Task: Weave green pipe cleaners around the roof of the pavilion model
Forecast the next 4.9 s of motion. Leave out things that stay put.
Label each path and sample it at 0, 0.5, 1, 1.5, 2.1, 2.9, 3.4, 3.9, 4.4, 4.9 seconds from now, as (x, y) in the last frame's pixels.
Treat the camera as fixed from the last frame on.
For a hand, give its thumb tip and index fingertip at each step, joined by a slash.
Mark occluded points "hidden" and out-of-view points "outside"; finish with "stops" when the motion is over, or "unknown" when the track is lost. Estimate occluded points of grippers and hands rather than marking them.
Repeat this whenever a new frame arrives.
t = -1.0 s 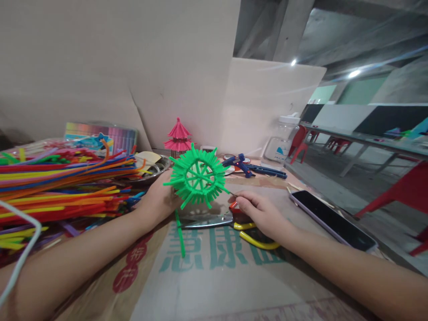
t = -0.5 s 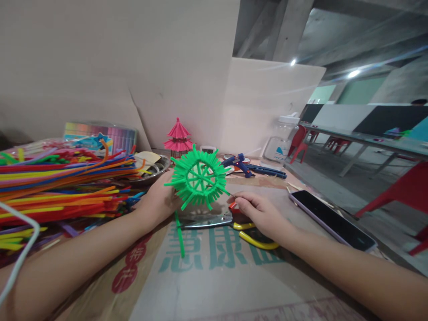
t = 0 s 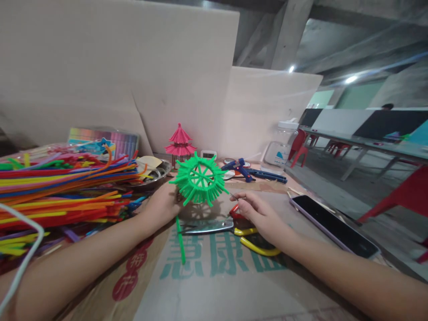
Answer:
left hand: (194, 197)/(190, 196) (193, 194)/(185, 193) (191, 194)/(187, 185) stops

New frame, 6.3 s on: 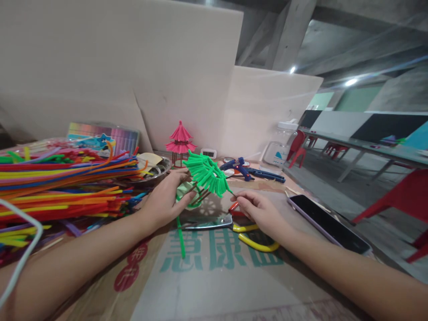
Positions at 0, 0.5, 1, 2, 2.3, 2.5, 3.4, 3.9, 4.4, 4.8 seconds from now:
short thin brown stick: (235, 195) (235, 195) (235, 195) (235, 196) (235, 196) (236, 197) (233, 196) (230, 196) (227, 195) (227, 191)

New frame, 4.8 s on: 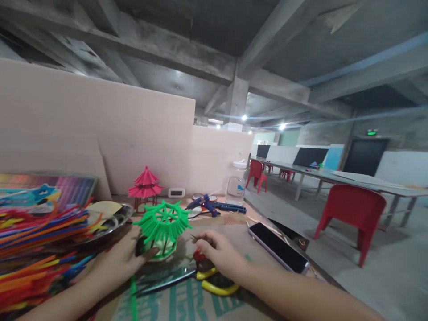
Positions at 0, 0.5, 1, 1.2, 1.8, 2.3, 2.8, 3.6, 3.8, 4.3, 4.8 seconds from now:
left hand: (155, 247)/(155, 240) (157, 244)/(154, 233) (157, 242)/(156, 227) (157, 242)/(155, 224) (157, 244)/(155, 223) (157, 245)/(154, 225) (157, 245)/(155, 224) (157, 245)/(155, 225) (157, 245)/(154, 226) (157, 245)/(155, 224) (161, 248)/(161, 232)
right hand: (193, 241)/(192, 244) (197, 242)/(196, 245) (198, 245)/(197, 249) stops

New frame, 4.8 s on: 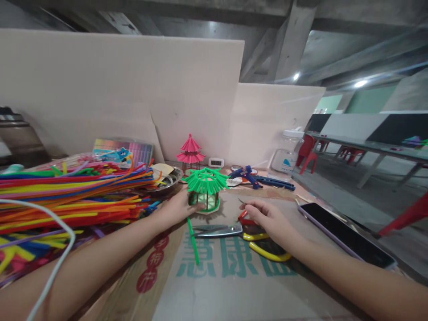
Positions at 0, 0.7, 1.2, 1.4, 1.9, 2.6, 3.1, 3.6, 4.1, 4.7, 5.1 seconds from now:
short thin brown stick: (242, 202) hidden hidden hidden (248, 194) (246, 194) (244, 194) stops
left hand: (206, 203)/(204, 191) (206, 207)/(204, 191) (204, 203)/(204, 191) (204, 203)/(202, 189) (205, 204)/(205, 190) (208, 209)/(202, 196) (203, 202)/(197, 193) (203, 203)/(198, 192) (203, 203)/(199, 190) (203, 201)/(199, 182) (204, 201)/(200, 183)
right hand: (241, 206)/(241, 211) (249, 238)/(238, 237) unknown

